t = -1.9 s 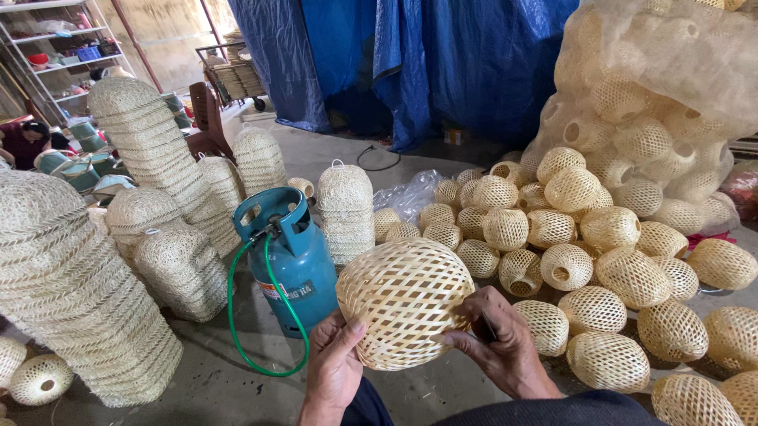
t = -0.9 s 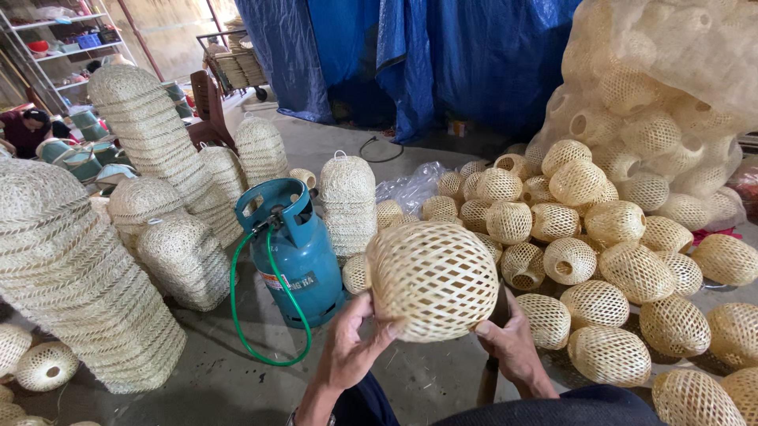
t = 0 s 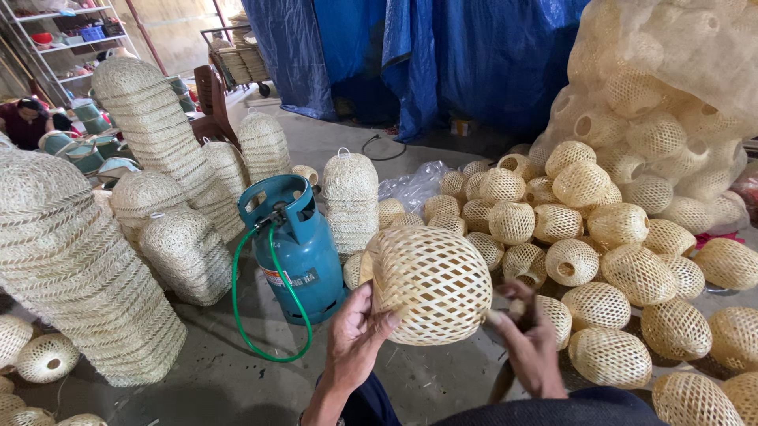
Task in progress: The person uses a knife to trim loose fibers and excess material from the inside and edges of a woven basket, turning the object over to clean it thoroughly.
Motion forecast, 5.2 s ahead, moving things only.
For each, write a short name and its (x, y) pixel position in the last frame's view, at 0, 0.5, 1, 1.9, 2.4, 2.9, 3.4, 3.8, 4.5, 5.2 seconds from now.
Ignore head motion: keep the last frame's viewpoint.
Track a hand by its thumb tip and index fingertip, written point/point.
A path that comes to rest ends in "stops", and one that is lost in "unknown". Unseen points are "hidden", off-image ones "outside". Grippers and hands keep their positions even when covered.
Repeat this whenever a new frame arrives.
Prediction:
knife with wooden handle: (510, 359) (502, 332) (494, 328) hidden hidden (463, 354) (461, 354) (479, 354) (507, 353) (505, 357)
left hand: (394, 314)/(391, 280) (408, 327)/(404, 288) (407, 329)/(404, 293) (398, 320)/(387, 282) (398, 319)/(385, 282) (401, 323)/(387, 287) (402, 324)/(392, 286) (384, 315)/(380, 289) (393, 317)/(385, 284) (407, 325)/(397, 300)
right hand: (494, 314)/(508, 284) (460, 342)/(461, 308) (453, 345)/(458, 315) (514, 339)/(497, 313) (483, 349)/(478, 315) (452, 356)/(453, 323) (451, 357)/(448, 318) (494, 333)/(496, 307) (472, 342)/(489, 285) (477, 336)/(483, 302)

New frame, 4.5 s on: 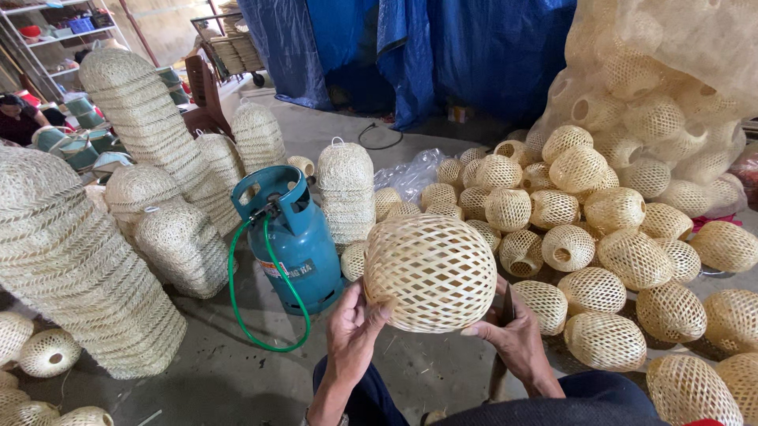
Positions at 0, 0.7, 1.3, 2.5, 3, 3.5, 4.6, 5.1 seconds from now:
oval woven bamboo basket: (429, 273) (431, 280) (435, 289) (436, 279) (437, 279) (439, 280) stops
left hand: (387, 305)/(380, 272) (402, 313)/(392, 288) (406, 324)/(392, 286) (411, 329)/(408, 312) (397, 326)/(398, 285) (410, 329)/(408, 293) (404, 315)/(404, 297) (411, 322)/(412, 300)
right hand: (468, 328)/(485, 271) (473, 322)/(479, 289) (480, 329)/(484, 294) (512, 292)/(496, 269) (500, 296)/(494, 267) (507, 300)/(491, 271) (506, 300)/(492, 274) (527, 307)/(490, 281)

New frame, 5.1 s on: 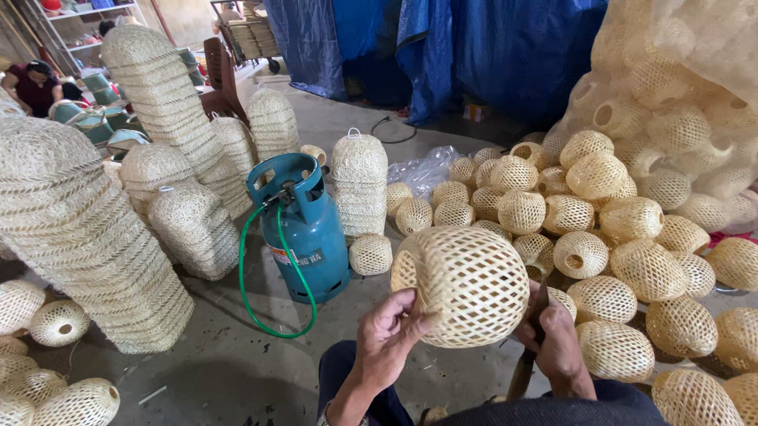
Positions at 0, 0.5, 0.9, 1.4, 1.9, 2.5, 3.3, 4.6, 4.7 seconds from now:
oval woven bamboo basket: (461, 286) (460, 284) (448, 287) (461, 307) (444, 318) (424, 319) (428, 329) stops
knife with wooden handle: (532, 340) (525, 345) (520, 347) (519, 373) (507, 332) (498, 332) (485, 333) (501, 344) (500, 349)
left hand: (430, 322)/(431, 299) (409, 302)/(412, 286) (392, 304)/(393, 284) (387, 306)/(410, 294) (440, 374)/(390, 273) (403, 334)/(387, 275) (415, 324)/(406, 283) (398, 322)/(391, 287) (399, 323)/(394, 285)
right hand: (548, 315)/(509, 286) (501, 322)/(511, 291) (487, 325)/(500, 294) (503, 359)/(506, 285) (473, 352)/(493, 291) (475, 340)/(482, 282) (448, 344)/(476, 286) (455, 329)/(475, 287) (452, 330)/(464, 292)

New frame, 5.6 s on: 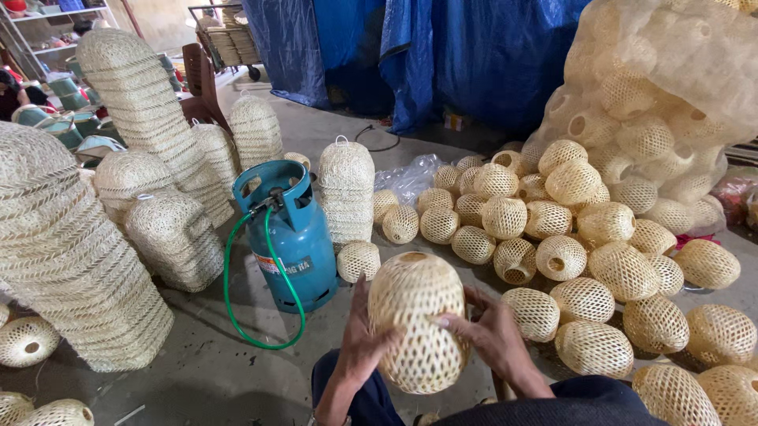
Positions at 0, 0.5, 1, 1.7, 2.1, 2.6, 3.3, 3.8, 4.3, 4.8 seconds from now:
oval woven bamboo basket: (417, 322) (417, 329) (421, 336) (419, 315) (427, 306) (431, 293) (436, 296) (462, 316) (458, 328) (462, 323)
knife with wooden handle: (490, 353) (494, 358) (509, 362) (514, 365) (502, 353) (516, 354) (534, 353) (517, 370) (533, 379) (544, 374)
left hand: (395, 331)/(362, 277) (400, 336)/(382, 289) (410, 351)/(391, 282) (383, 311)/(380, 277) (413, 308)/(394, 266) (414, 291)/(394, 264) (395, 264)/(418, 270) (419, 309)/(411, 253) (443, 337)/(414, 261) (463, 375)/(416, 271)
right hand: (438, 321)/(451, 284) (441, 331)/(453, 298) (453, 315)/(452, 288) (460, 315)/(458, 289) (453, 312)/(457, 286) (459, 284)/(454, 282) (488, 286)/(483, 254) (513, 278)/(506, 273) (509, 350)/(493, 278) (500, 369)/(510, 282)

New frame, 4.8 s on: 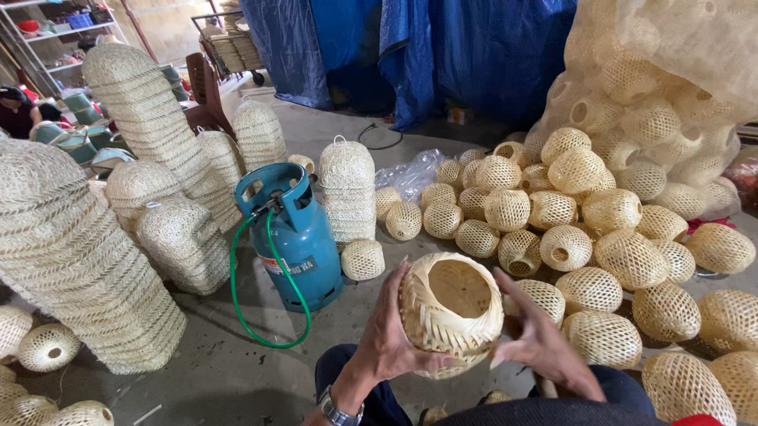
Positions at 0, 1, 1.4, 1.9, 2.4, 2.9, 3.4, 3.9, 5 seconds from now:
oval woven bamboo basket: (450, 314) (443, 304) (439, 304) (433, 299) (429, 297) (435, 299) (440, 320) (435, 316) (425, 320)
knife with wooden handle: (533, 361) (490, 328) (491, 330) (495, 339) (490, 333) (485, 336) (550, 313) (542, 311) (548, 326)
left hand: (451, 365)/(402, 264) (457, 374)/(425, 269) (452, 371)/(426, 272) (451, 372)/(425, 282) (445, 370)/(425, 281) (447, 373)/(421, 293) (435, 390)/(399, 299) (439, 379)/(403, 328) (430, 389)/(391, 330)
right hand: (488, 358)/(500, 271) (457, 342)/(467, 346) (455, 345)/(458, 344) (459, 320)/(464, 340) (450, 314)/(470, 331) (448, 326)/(455, 335) (504, 307)/(494, 272) (502, 324)/(491, 279) (502, 328)/(504, 287)

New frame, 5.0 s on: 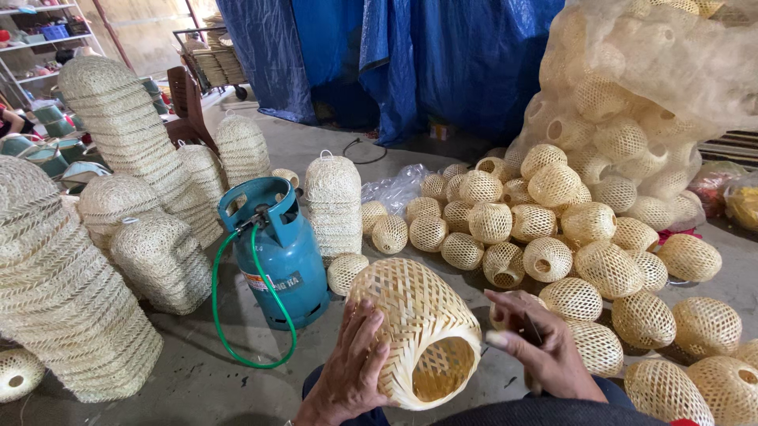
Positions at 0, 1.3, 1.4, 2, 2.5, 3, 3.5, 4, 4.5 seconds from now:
oval woven bamboo basket: (415, 333) (426, 294) (414, 304) (408, 310) (437, 315) (455, 310) (457, 307) (460, 310) (460, 315)
knife with wooden handle: (533, 335) (477, 345) (469, 352) (499, 372) (519, 344) (529, 337) (532, 337) stops
left hand: (420, 402)/(382, 343) (436, 331)/(435, 312) (428, 334)/(432, 317) (400, 315)/(400, 318) (402, 335)/(416, 319) (407, 331)/(415, 318) (412, 339)/(421, 315) (420, 347)/(427, 317) (423, 354)/(429, 325)
right hand: (489, 338)/(490, 299) (463, 334)/(490, 301) (446, 333)/(474, 302) (492, 369)/(480, 362) (520, 305)/(510, 296) (530, 310)/(511, 299) (533, 310)/(518, 295) (538, 319)/(522, 302) (538, 322)/(521, 304)

